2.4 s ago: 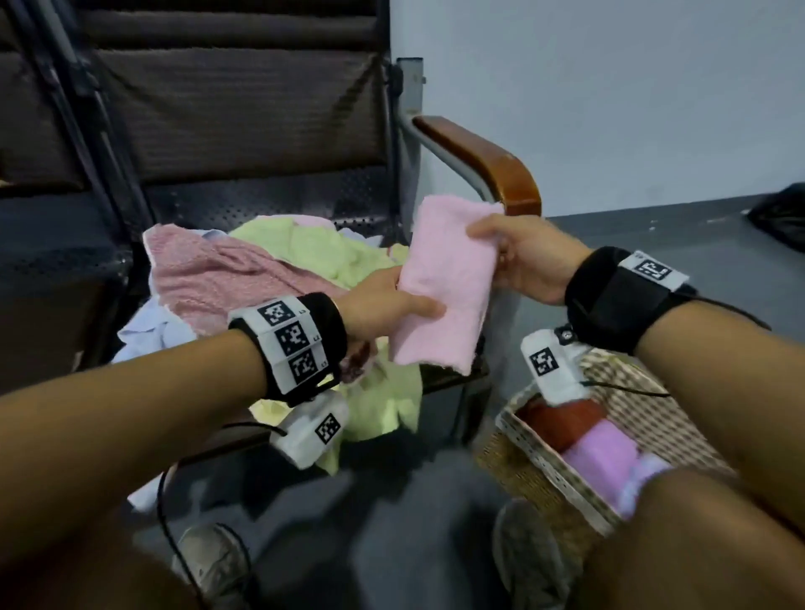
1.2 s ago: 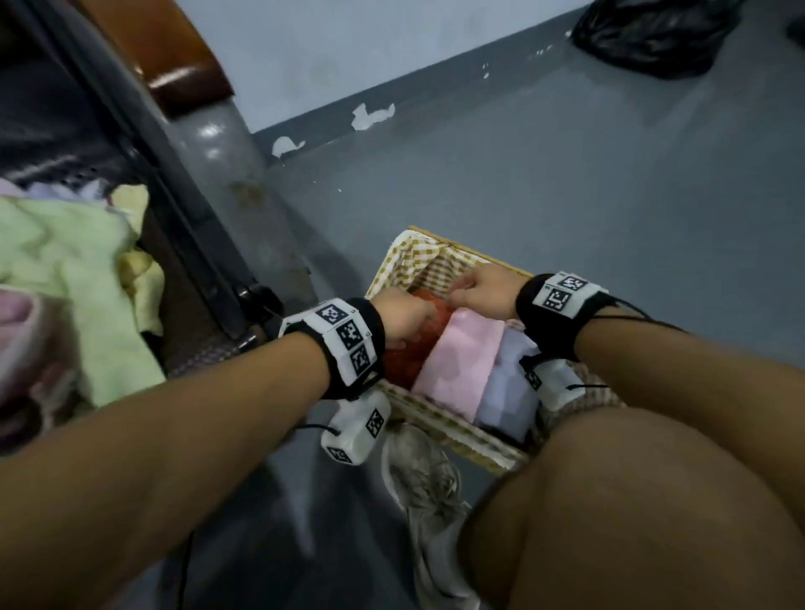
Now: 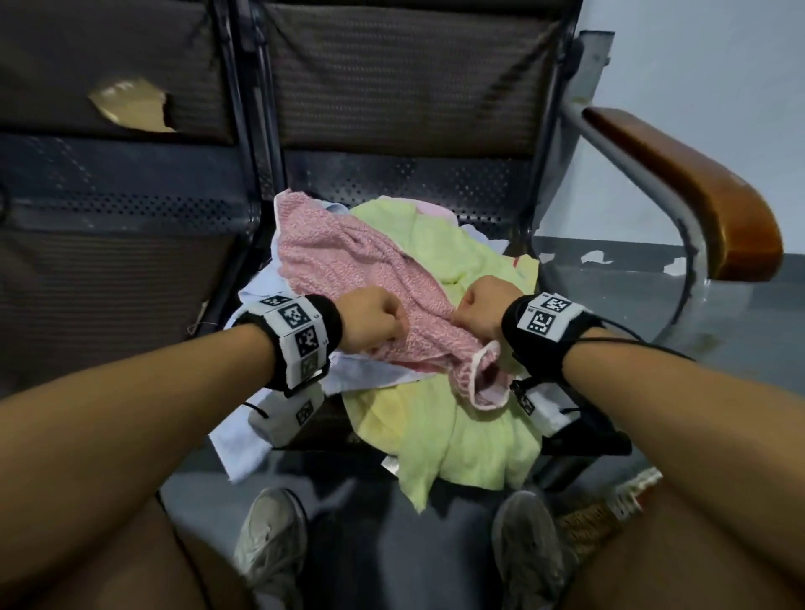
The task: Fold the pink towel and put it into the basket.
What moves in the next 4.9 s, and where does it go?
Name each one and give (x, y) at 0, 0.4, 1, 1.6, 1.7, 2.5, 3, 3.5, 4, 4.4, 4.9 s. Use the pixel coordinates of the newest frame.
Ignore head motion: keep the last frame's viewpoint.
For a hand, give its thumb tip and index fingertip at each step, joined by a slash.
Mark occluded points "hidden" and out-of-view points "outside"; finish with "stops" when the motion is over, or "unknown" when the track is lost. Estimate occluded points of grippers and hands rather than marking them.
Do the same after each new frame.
speckled pink towel with white trim: (384, 287) (405, 341) (445, 300) (425, 301) (425, 292) (429, 302) (415, 295) (408, 294) (398, 298) (401, 293) (420, 278)
left hand: (399, 328)/(402, 339) (385, 301)/(405, 245) (443, 238)/(431, 265) (451, 197)/(456, 243) (432, 202)/(431, 246) (335, 220)/(348, 197) (318, 191)/(335, 216) (323, 213)/(312, 223) (284, 224)/(295, 198) (269, 235)/(284, 232) (282, 202)/(298, 216)
right hand: (444, 318)/(468, 327) (427, 307)/(402, 321) (502, 253)/(477, 227) (462, 260)/(465, 276) (468, 259)/(445, 255) (493, 272)/(501, 292) (480, 289)/(472, 298) (472, 305)/(487, 322) (474, 305)/(493, 326) (484, 276)/(497, 295) (545, 249)/(511, 251)

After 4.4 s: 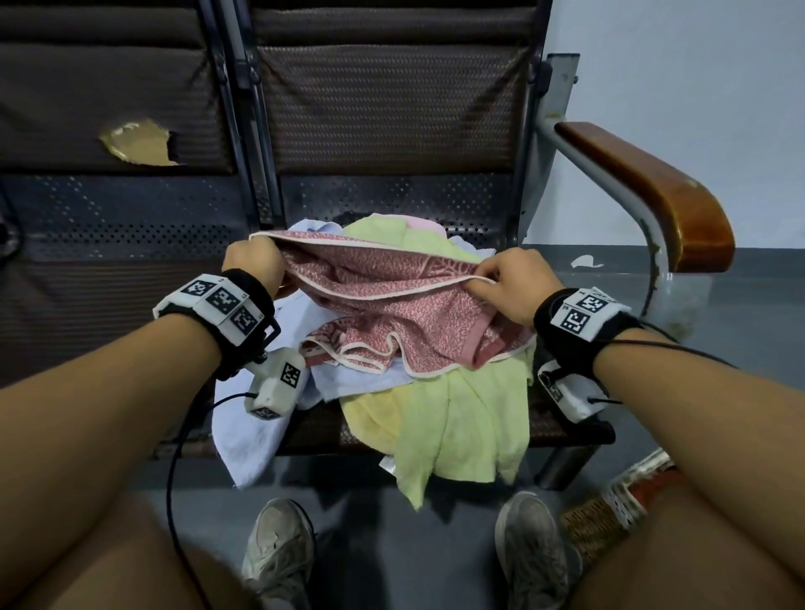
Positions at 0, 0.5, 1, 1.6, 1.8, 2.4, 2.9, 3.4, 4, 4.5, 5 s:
speckled pink towel with white trim: (396, 304) (413, 291) (379, 215) (422, 211) (424, 224) (436, 244) (435, 123) (420, 334) (418, 313) (421, 311) (429, 330)
left hand: (267, 254)/(281, 250) (277, 223)/(292, 235) (230, 54)/(251, 68) (269, 52)/(270, 89) (293, 17)/(308, 79) (403, 142)/(418, 118) (399, 24)/(403, 12) (349, 369)/(358, 360) (377, 263)/(375, 269) (394, 359)/(401, 323) (390, 299)/(378, 300)
right hand: (467, 282)/(480, 298) (521, 253)/(490, 257) (567, 94)/(536, 112) (534, 66)/(520, 99) (493, 84)/(492, 104) (460, 115)/(419, 108) (504, 31)/(520, 39) (473, 344)/(477, 350) (450, 261)/(454, 243) (442, 366)/(428, 315) (463, 306)/(465, 317)

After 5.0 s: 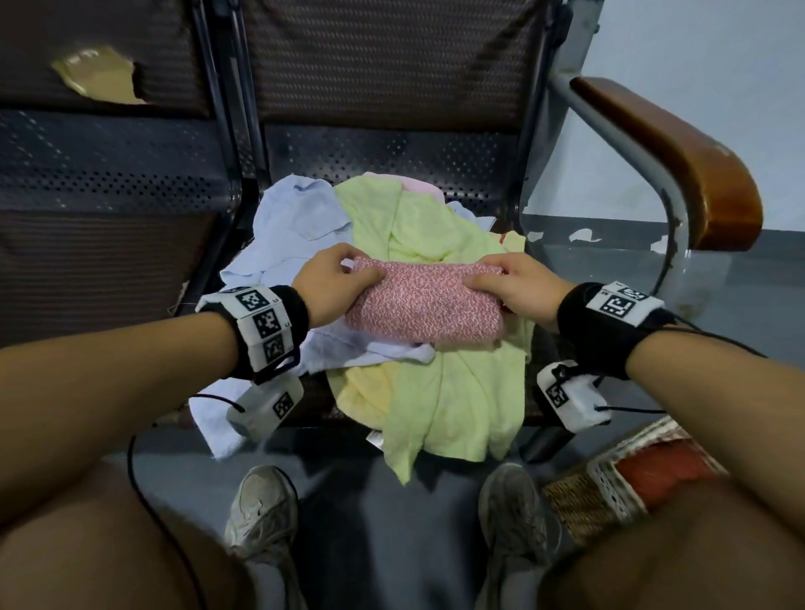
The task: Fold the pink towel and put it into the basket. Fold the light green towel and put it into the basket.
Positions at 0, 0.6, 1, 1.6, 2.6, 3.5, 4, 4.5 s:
speckled pink towel with white trim: (425, 302) (440, 285) (470, 286) outside outside hidden hidden hidden
light green towel: (453, 375) (453, 375) (453, 375) (453, 375) (453, 375) (453, 375) (433, 347) (385, 348)
left hand: (384, 266)/(370, 267) (416, 253)/(386, 245) (472, 265)/(435, 226) (795, 509)/(762, 468) outside/(793, 587) (427, 329)/(419, 302) (448, 299)/(444, 274) (418, 295)/(411, 288)
right hand: (462, 277)/(463, 289) (465, 278)/(462, 250) (477, 242)/(472, 240) outside outside (471, 315)/(482, 284) (408, 251)/(406, 261) (422, 270)/(412, 261)

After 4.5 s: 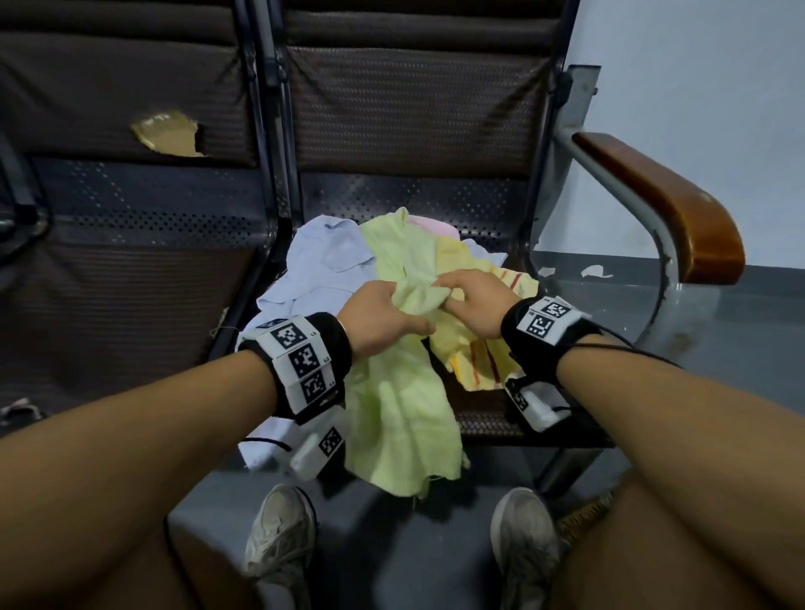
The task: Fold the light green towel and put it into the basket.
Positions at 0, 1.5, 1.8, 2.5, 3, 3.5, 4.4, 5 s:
light green towel: (402, 371) (391, 335) (394, 329) (404, 353) (422, 327) (425, 338) (413, 333) (436, 320)
left hand: (434, 320)/(429, 314) (352, 227)/(362, 244) (342, 237)/(357, 230) (399, 222)/(410, 226) (319, 216)/(320, 215) (326, 232)/(334, 218) (284, 252)/(305, 245) (329, 245)/(316, 238)
right hand: (438, 300)/(429, 292) (488, 246)/(479, 261) (445, 240)/(448, 251) (376, 295)/(421, 330) (444, 269)/(454, 274) (473, 298)/(481, 309) (485, 276)/(476, 269) (526, 226)/(536, 252)

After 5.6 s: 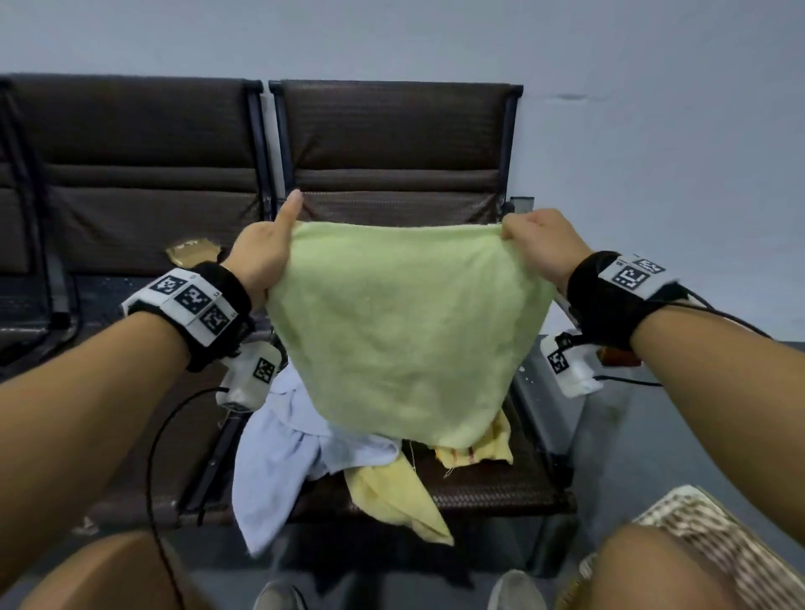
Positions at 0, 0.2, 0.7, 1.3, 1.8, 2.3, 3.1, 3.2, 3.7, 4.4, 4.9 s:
light green towel: (409, 327) (406, 336) (412, 353) (418, 361) (408, 284) (407, 413) (400, 401) (399, 400) (400, 408) (416, 410) (420, 392)
left hand: (305, 192)/(313, 250) (348, 254)/(342, 259) (401, 227)/(401, 258) (395, 282)/(411, 284) (380, 218)/(379, 207) (370, 431)/(380, 426) (381, 385)/(373, 382) (390, 403)/(383, 397) (370, 402)/(367, 402) (401, 389)/(392, 396) (423, 358)/(412, 347)
right hand: (502, 230)/(524, 249) (493, 219)/(506, 253) (441, 242)/(436, 256) (423, 274)/(403, 269) (458, 214)/(465, 229) (447, 418)/(448, 425) (419, 387)/(417, 381) (415, 422)/(413, 406) (433, 396)/(435, 407) (441, 401)/(442, 399) (426, 365)/(425, 361)

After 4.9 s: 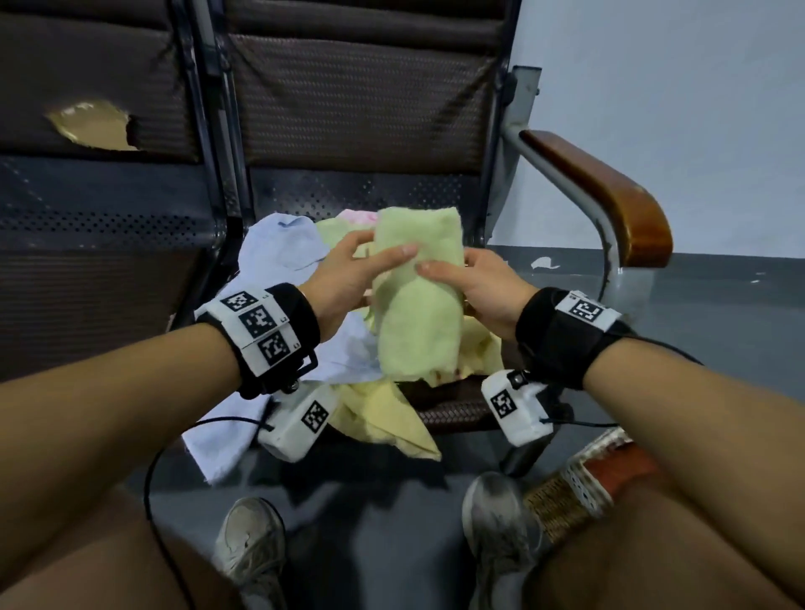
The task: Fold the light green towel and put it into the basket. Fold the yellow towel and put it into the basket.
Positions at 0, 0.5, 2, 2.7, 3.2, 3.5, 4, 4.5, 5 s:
light green towel: (419, 294) (625, 360) (621, 461) stops
yellow towel with red and orange stripes: (475, 346) (475, 346) (475, 346) (419, 285) (427, 313) (441, 292) (416, 310) (413, 308) (424, 308)
left hand: (417, 254)/(399, 244) (603, 380)/(586, 358) (476, 338)/(474, 332) (399, 331)/(388, 299) (434, 259)/(410, 262) (369, 283)/(355, 295) (343, 265)/(339, 258) (373, 278)/(349, 260) (403, 290)/(375, 275)
right hand: (419, 265)/(416, 262) (669, 335)/(648, 326) (482, 316)/(474, 323) (426, 264)/(429, 277) (417, 307)/(409, 286) (483, 227)/(470, 226) (465, 235)/(457, 254) (419, 231)/(420, 252) (423, 231)/(417, 244)

